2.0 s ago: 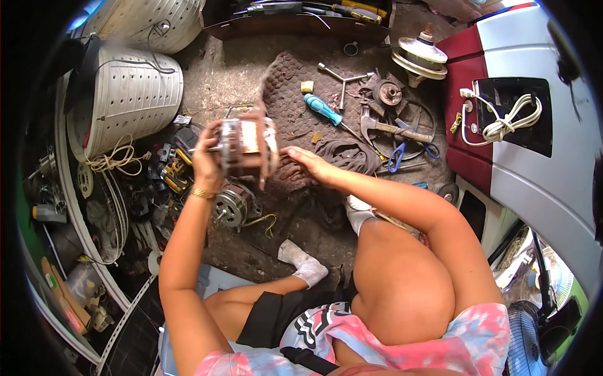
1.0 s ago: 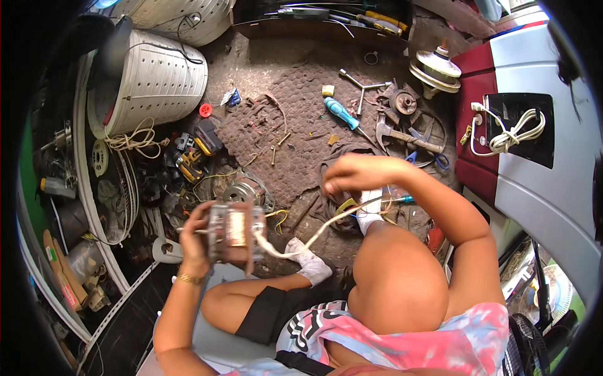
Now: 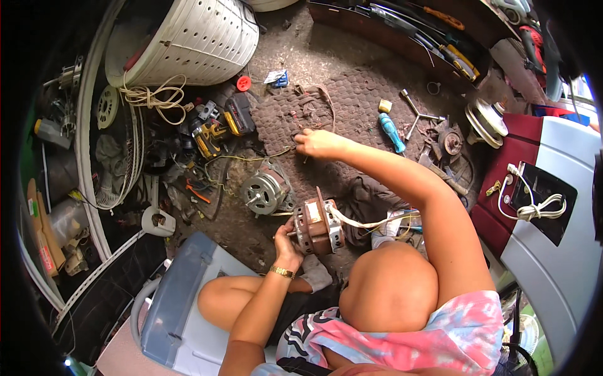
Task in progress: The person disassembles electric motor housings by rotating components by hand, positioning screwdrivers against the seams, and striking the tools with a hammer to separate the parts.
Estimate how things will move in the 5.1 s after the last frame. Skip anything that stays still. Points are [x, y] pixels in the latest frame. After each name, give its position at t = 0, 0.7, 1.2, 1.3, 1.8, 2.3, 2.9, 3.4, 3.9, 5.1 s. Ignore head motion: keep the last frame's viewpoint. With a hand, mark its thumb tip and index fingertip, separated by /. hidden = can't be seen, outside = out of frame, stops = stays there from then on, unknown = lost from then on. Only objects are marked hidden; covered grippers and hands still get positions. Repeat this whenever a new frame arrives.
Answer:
rusty electric motor with white cable: [318, 227] [324, 218] [330, 210] [329, 209] [335, 208] [350, 192] [344, 202] [338, 200] stops
claw hammer: [437, 171] [437, 171] [437, 171] [437, 171] [437, 171] [437, 171] [437, 171] [437, 171] [437, 171] [449, 181]
long brass bolt: [297, 143] [275, 143] [275, 143] [275, 143] [275, 143] [275, 143] hidden hidden hidden hidden
long brass bolt: [306, 157] [301, 142] [280, 152] [280, 152] [280, 152] [280, 152] hidden hidden hidden hidden
left hand: [289, 227]/[300, 217] [296, 217]/[303, 205] [300, 209]/[306, 198] [297, 207]/[304, 196] [321, 171]/[325, 191] [340, 207]/[338, 163] [337, 221]/[324, 195] [342, 220]/[327, 192] [312, 259]/[293, 226] [353, 210]/[345, 177]
right hand: [308, 153]/[305, 150] [313, 145]/[311, 144] [305, 141]/[306, 139] [290, 139]/[286, 129] [344, 189]/[338, 180] [368, 209]/[379, 178] [429, 246]/[438, 235] [420, 293]/[425, 285] [424, 292]/[428, 286] [426, 179]/[426, 175]

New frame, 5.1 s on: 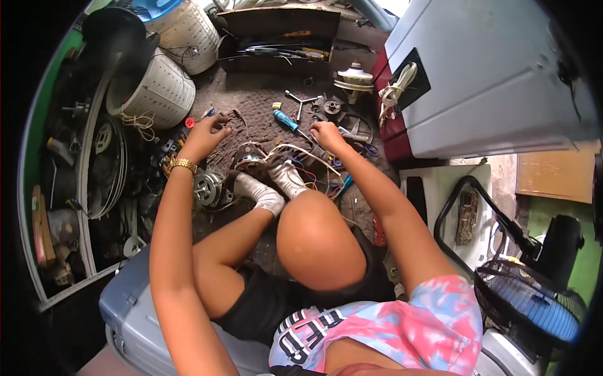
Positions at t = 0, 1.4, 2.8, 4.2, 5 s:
blue-handled screwdriver: [287, 121] [239, 137] [250, 147] [243, 139] [237, 136]
claw hammer: [339, 133] [329, 134] [218, 145] [237, 110] [205, 121]
left hand: [231, 132]/[227, 122] [238, 151]/[234, 146] [247, 161]/[244, 153] [242, 154]/[240, 146] [238, 151]/[234, 145]
right hand: [310, 132]/[311, 132] [321, 138]/[323, 124] [214, 166]/[212, 153] [231, 135]/[236, 121] [203, 147]/[213, 134]

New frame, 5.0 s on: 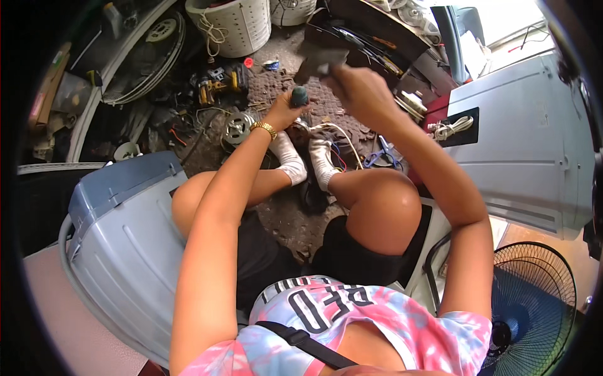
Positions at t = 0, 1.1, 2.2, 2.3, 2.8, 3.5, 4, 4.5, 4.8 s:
blue-handled screwdriver: [299, 97] [311, 100] [315, 93] [314, 93] [320, 91] [328, 90] [328, 89] [314, 90] [308, 97]
claw hammer: [325, 65] [329, 81] [360, 43] [346, 64] [350, 74] [493, 36] [380, 59] [439, 43] [427, 47]
left hand: [310, 108]/[308, 101] [319, 111]/[319, 104] [322, 106]/[320, 98] [319, 106]/[317, 98] [323, 104]/[318, 95] [330, 106]/[326, 95] [331, 106]/[332, 92] [322, 105]/[318, 95] [317, 108]/[313, 99]
right hand: [323, 82]/[334, 78] [328, 94]/[338, 90] [350, 55]/[357, 54] [341, 77]/[349, 73] [354, 85]/[359, 82] [435, 43]/[437, 36] [374, 78]/[376, 73] [441, 50]/[430, 57] [419, 56]/[414, 58]

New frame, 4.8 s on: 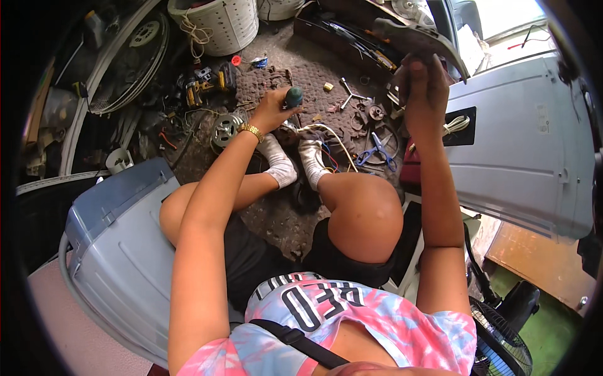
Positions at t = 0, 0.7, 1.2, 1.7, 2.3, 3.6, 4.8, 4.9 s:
rusty electric motor with white cable: [286, 134] [286, 134] [286, 134] [286, 134] [286, 134] [299, 114] [305, 122] [301, 122]
blue-handled screwdriver: [293, 98] [284, 100] [283, 101] [286, 109] [285, 113] [340, 117] stops
claw hammer: [420, 49] [384, 4] [345, 7] [348, 51] [285, 71] [365, 145] stops
left hand: [302, 111]/[297, 101] [294, 113]/[290, 104] [294, 114]/[293, 104] [294, 120]/[291, 109] [295, 122]/[292, 111] [295, 118]/[301, 106] [294, 122]/[293, 112] [289, 124]/[288, 115]
right hand: [411, 61]/[405, 61] [273, 23]/[297, 15] [323, 16]/[328, 12] [333, 68]/[339, 64] [288, 93]/[294, 78] [386, 51]/[393, 44] [380, 44]/[389, 39] [377, 42]/[386, 39]

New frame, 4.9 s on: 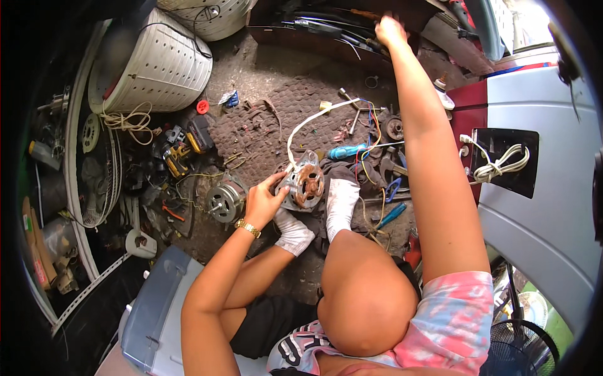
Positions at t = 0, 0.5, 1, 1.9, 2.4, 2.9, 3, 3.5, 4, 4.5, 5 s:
rusty electric motor with white cable: [301, 184] [298, 186] [306, 183] [301, 180] [302, 184] [304, 246] stops
claw hammer: [393, 168] [393, 168] [393, 168] [393, 168] [393, 168] [403, 178] [405, 180] [417, 191] [519, 323] [459, 253] [519, 311]
orange-handled screwdriver: [365, 14] [357, 15] [370, 7] [396, 231] [387, 216] [396, 226] [379, 216] [386, 221] [392, 220] [399, 219] [376, 220]
left hand: [287, 191]/[284, 175] [285, 196]/[282, 181] [293, 202]/[289, 176] [289, 185]/[281, 165] [291, 190]/[281, 165] [384, 202]/[383, 188] [374, 205]/[373, 192] [388, 198]/[379, 196] [393, 193]/[385, 190] [399, 196]/[393, 188] [385, 192]/[374, 186]
right hand: [373, 23]/[384, 14] [365, 18]/[374, 9] [382, 13]/outside [411, 206]/[414, 200] [403, 197]/[407, 190] [397, 204]/[411, 189] [389, 199]/[391, 183] [406, 181]/[411, 175] [521, 288]/[520, 267] [451, 242]/[449, 229] [513, 263]/[498, 254]

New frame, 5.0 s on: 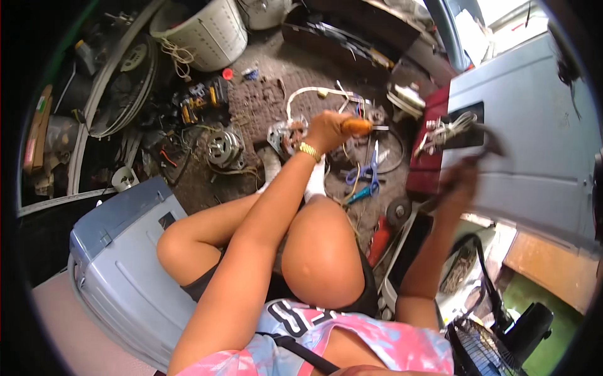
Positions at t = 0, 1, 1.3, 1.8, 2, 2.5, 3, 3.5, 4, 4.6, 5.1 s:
rusty electric motor with white cable: [286, 136] [286, 136] [286, 136] [286, 136] [286, 136] [286, 136] [288, 133] [301, 128] [311, 135] [303, 126] [303, 126]
blue-handled screwdriver: [361, 125] [361, 125] [361, 125] [361, 125] [361, 125] [361, 125] [361, 125] [361, 125] [361, 125] [362, 81] [303, 68]
claw hammer: [477, 155] [408, 163] [519, 231] [424, 167] [444, 181] [425, 172] [384, 119] [384, 119] [384, 119] [384, 119] [378, 153]
orange-handled screwdriver: [351, 126] [353, 129] [355, 133] [354, 136] [341, 135] [341, 138] [336, 133] [415, 122] [349, 123] [337, 129] [337, 129]
left hand: [362, 129]/[353, 124] [358, 130]/[353, 125] [355, 138]/[352, 132] [353, 141]/[350, 134] [342, 141]/[339, 133] [338, 144]/[337, 135] [299, 124]/[277, 111] [298, 133]/[286, 118] [286, 121]/[284, 124] [272, 134]/[262, 112] [312, 87]/[309, 73]
right hand: [472, 174]/[457, 171] [433, 175]/[421, 180] [502, 215]/[482, 203] [415, 177]/[407, 173] [435, 189]/[418, 187] [422, 182]/[414, 175] [326, 155]/[339, 132] [413, 135]/[415, 132] [344, 140]/[352, 129] [364, 111]/[370, 105] [373, 151]/[383, 142]

